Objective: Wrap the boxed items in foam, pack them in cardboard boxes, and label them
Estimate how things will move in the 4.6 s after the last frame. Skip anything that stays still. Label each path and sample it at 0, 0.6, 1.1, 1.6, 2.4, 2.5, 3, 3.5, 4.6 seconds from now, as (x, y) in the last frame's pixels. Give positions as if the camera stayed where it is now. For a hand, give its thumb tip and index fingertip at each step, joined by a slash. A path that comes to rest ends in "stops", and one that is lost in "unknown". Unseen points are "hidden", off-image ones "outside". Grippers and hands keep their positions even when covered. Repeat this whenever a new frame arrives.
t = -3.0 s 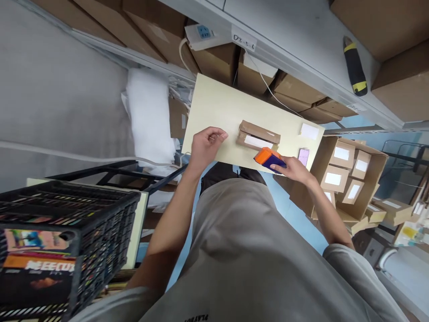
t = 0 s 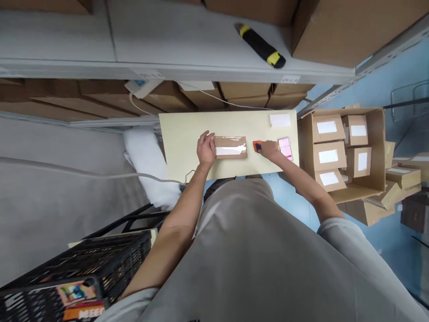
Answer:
orange and blue tape dispenser: hidden (175, 13) (177, 27) (177, 27) (177, 27) (177, 27) (177, 27) (176, 22) (239, 171)
small flat cardboard box: (230, 148) (212, 151) (212, 151) (225, 146) (213, 134) (212, 136) (202, 148) stops
left hand: (212, 138)/(216, 135) (176, 51)/(186, 49) (183, 136)/(190, 135) (226, 148)/(210, 138) (194, 144)/(195, 139) (194, 151)/(197, 145) (180, 145)/(178, 134) (156, 131)/(156, 119) (223, 189)/(214, 176)

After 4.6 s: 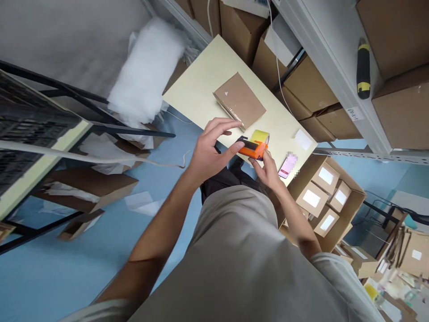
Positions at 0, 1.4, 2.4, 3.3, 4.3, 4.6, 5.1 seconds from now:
orange and blue tape dispenser: (253, 147) (265, 149) (262, 149) (275, 150) (246, 146) (272, 152) (266, 145)
small flat cardboard box: (239, 101) (239, 101) (237, 92) (247, 99) (251, 117) (252, 117) (249, 120)
left hand: (243, 143)/(243, 125) (225, 124)/(224, 127) (250, 111)/(240, 104) (245, 112)/(237, 107) (249, 117)/(244, 101) (251, 117)/(246, 102) (253, 123)/(252, 108)
right hand: (249, 159)/(249, 149) (263, 156)/(267, 154) (259, 155)/(262, 154) (273, 156)/(276, 154) (246, 154)/(245, 149) (271, 157)/(272, 153) (269, 152)/(266, 147)

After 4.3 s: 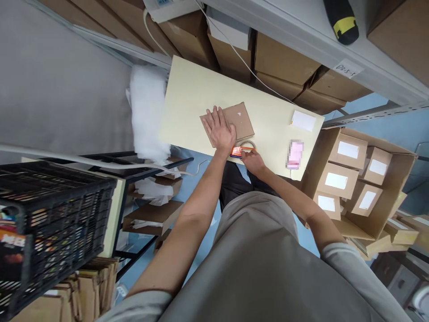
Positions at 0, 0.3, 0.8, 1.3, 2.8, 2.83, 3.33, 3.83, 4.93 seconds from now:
orange and blue tape dispenser: (243, 150) (273, 145) (264, 141) (245, 154) (262, 148) (261, 149) (252, 151) (250, 156) outside
small flat cardboard box: (229, 123) (230, 124) (228, 128) (219, 123) (225, 129) (225, 130) (221, 129) (217, 125) (188, 128)
left hand: (232, 122)/(221, 107) (234, 121)/(223, 107) (238, 126)/(232, 110) (247, 139)/(242, 119) (241, 153)/(245, 133) (241, 153)/(245, 133) (242, 152)/(244, 133) (240, 151)/(244, 133) outside
right hand: (245, 158)/(244, 153) (273, 152)/(274, 146) (269, 147)/(265, 142) (250, 160)/(248, 158) (265, 155)/(266, 146) (264, 155)/(266, 147) (253, 159)/(253, 153) (243, 163)/(245, 158) outside

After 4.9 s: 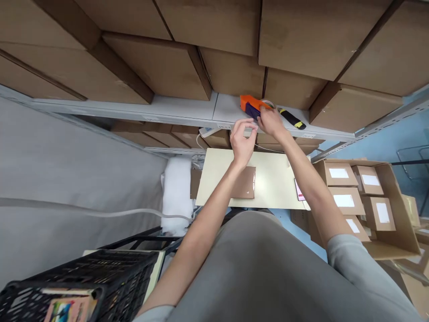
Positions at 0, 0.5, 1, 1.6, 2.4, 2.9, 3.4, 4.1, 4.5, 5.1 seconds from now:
small flat cardboard box: (244, 182) (248, 180) (245, 181) (248, 179) (258, 174) (257, 179) (256, 180) (262, 173) stops
left hand: (254, 125)/(256, 129) (242, 177)/(240, 174) (252, 194)/(246, 184) (255, 194)/(250, 185) (247, 163)/(246, 167) (250, 179)/(244, 185) (243, 180)/(244, 180) (241, 183)/(242, 177) (277, 168)/(280, 169) (284, 168)/(286, 166)
right hand: (256, 115)/(259, 111) (271, 151)/(267, 144) (260, 201)/(258, 198) (261, 190)/(257, 191) (272, 182)/(268, 184) (266, 177)/(272, 177) (272, 177)/(271, 178) (279, 184)/(278, 183) (305, 171)/(302, 171) (300, 166)/(299, 165)

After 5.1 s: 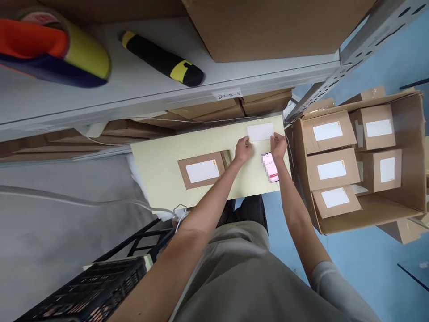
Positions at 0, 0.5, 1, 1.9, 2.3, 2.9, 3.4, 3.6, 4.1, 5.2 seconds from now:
white adhesive label: (260, 131) (258, 128) (269, 129) (286, 131) (289, 140) (169, 183) (111, 230) (77, 245) outside outside
left hand: (249, 144)/(252, 139) (252, 137)/(255, 137) (269, 139)/(271, 124) (270, 138)/(271, 125) (272, 136)/(272, 133) (172, 186)/(178, 187) (120, 219)/(124, 211) (88, 230)/(88, 228) outside/(31, 295) outside/(32, 269)
right hand: (272, 135)/(271, 133) (261, 127)/(263, 126) unknown

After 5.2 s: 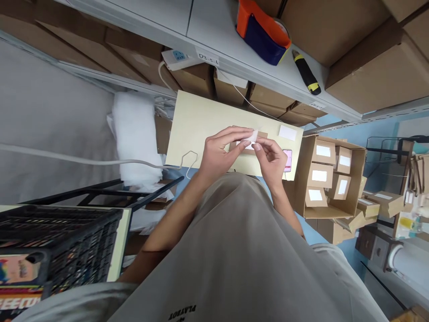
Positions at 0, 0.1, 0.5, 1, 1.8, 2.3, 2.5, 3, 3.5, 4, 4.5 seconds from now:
white adhesive label: (252, 138) (254, 139) (254, 140) (250, 143) (253, 148) (252, 152) (250, 152) (233, 149) (195, 138) (142, 146) (118, 148)
label backing paper: hidden hidden hidden hidden hidden hidden hidden hidden (212, 139) (158, 119) hidden
left hand: (254, 143)/(256, 137) (256, 145)/(257, 137) (256, 147)/(256, 139) (251, 151)/(253, 141) (257, 159)/(255, 149) (255, 161)/(248, 155) (247, 159)/(244, 156) (229, 156)/(229, 155) (180, 134)/(184, 140) (125, 157)/(127, 160) (103, 153)/(121, 159)
right hand: (253, 144)/(252, 140) (256, 144)/(254, 140) (258, 146)/(254, 143) (253, 147)/(247, 147) (254, 151)/(251, 154) (250, 156)/(247, 160) (247, 157)/(245, 161) (227, 155)/(229, 158) (223, 147)/(223, 148) (153, 93)/(158, 98) (139, 97)/(145, 102)

